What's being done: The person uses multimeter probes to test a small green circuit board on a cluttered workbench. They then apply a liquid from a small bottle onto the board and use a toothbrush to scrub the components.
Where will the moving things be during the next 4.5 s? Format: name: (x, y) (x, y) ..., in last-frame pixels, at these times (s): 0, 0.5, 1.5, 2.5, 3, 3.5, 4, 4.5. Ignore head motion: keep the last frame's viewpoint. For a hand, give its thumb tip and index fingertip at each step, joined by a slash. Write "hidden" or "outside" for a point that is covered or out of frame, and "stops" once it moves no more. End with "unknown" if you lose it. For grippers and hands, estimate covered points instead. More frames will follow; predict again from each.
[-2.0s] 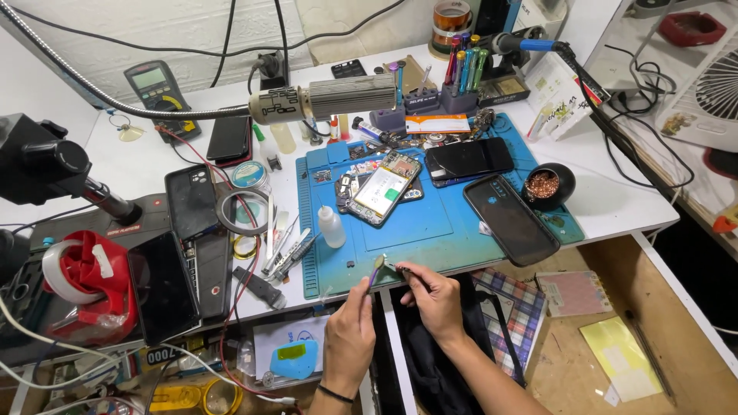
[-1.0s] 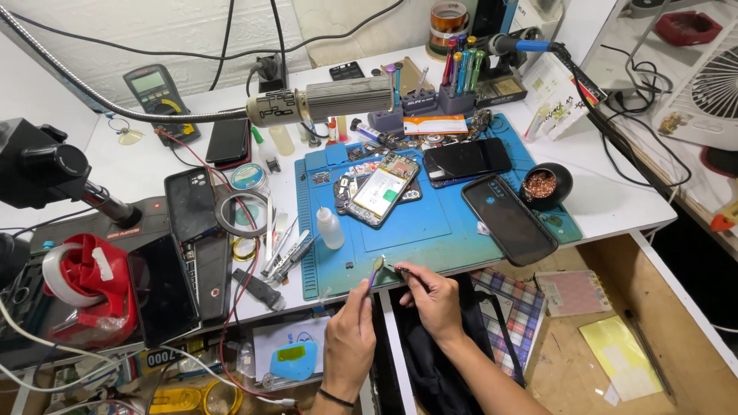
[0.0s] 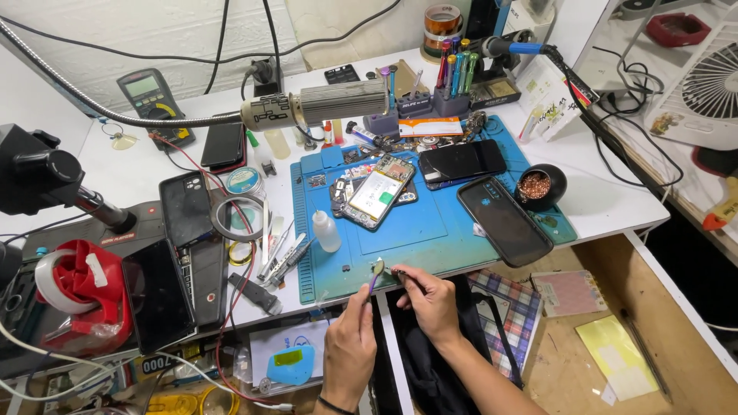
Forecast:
right hand: (404, 278)/(394, 269) (403, 279)/(395, 269) (404, 277)/(395, 267) (406, 275)/(398, 267) (405, 276)/(398, 268) (403, 274)/(397, 266) (406, 271)/(406, 278) (410, 268)/(411, 277)

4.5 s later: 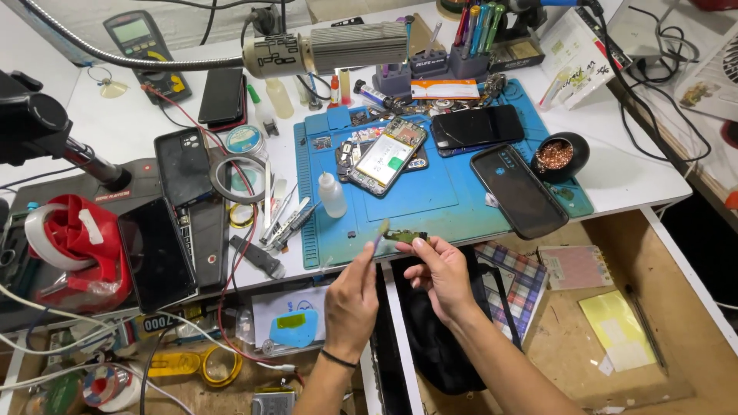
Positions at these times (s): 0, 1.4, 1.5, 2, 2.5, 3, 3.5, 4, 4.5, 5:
purple and green toothbrush: (371, 251) (343, 238) (343, 239) (399, 250) (386, 244) (373, 236) (398, 250) (337, 244) (377, 240) (404, 252)
small green circuit board: (406, 236) (375, 247) (375, 247) (407, 224) (410, 223) (409, 227) (412, 223) (376, 262) (405, 233) (412, 224)
left hand: (372, 266)/(373, 243) (363, 242)/(363, 256) (362, 242)/(361, 257) (394, 269)/(400, 253) (381, 263)/(387, 245) (371, 253)/(371, 236) (391, 265)/(397, 252) (356, 245)/(363, 261) (372, 259)/(375, 243) (394, 270)/(402, 257)
right hand: (415, 239)/(416, 248) (397, 250)/(379, 266) (400, 252)/(377, 268) (423, 235)/(412, 256) (425, 233)/(413, 252) (425, 234)/(416, 254) (431, 230)/(422, 252) (391, 269)/(386, 259) (418, 239)/(409, 265) (429, 231)/(427, 259)

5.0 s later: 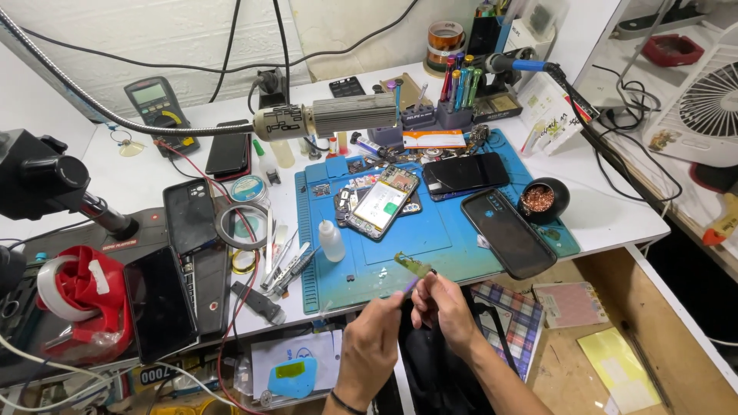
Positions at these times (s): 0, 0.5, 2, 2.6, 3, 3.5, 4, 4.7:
purple and green toothbrush: (405, 293) (375, 278) (400, 296) (373, 287) (361, 279) (384, 292) (402, 295) (369, 278)
small green circuit board: (412, 265) (422, 261) (412, 270) (416, 269) (401, 291) (405, 297) (419, 269) (411, 273)
left hand: (396, 311)/(403, 298) (373, 300)/(375, 287) (399, 308)/(399, 303) (372, 303)/(372, 302) (363, 288)/(370, 295) (408, 308)/(411, 314) (399, 310)/(402, 298) (366, 294)/(364, 279)
right hand: (428, 272)/(427, 299) (435, 270)/(434, 296) (435, 269)/(428, 296) (438, 268)/(432, 295) (422, 282)/(426, 311) (421, 283)/(398, 313) (432, 275)/(420, 287) (422, 279)/(414, 292)

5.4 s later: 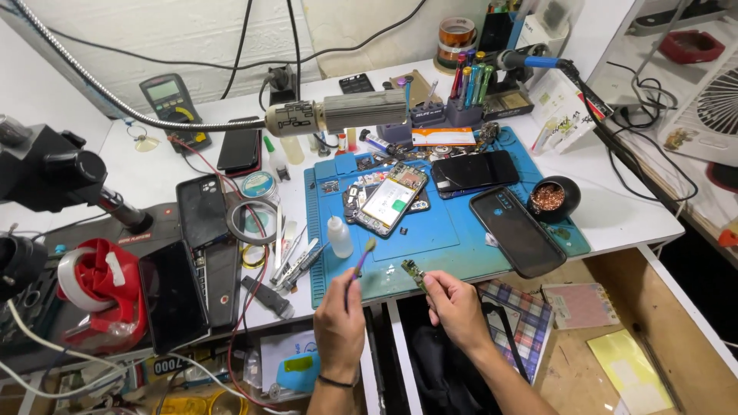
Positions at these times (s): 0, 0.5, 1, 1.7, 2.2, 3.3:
purple and green toothbrush: (356, 271) (361, 279) (368, 276) (363, 282) (376, 287) (392, 286)
small green circuit board: (414, 273) (391, 294) (429, 264) (393, 298) (412, 273) (428, 268)
left hand: (355, 285)/(354, 274) (378, 292)/(378, 304) (363, 290)/(364, 281) (380, 288)/(385, 299) (382, 300)/(378, 278) (391, 297)/(389, 299)
right hand: (425, 279)/(418, 292) (407, 295)/(397, 282) (441, 270)/(428, 293) (406, 300)/(409, 327) (428, 275)/(429, 298) (441, 270)/(434, 292)

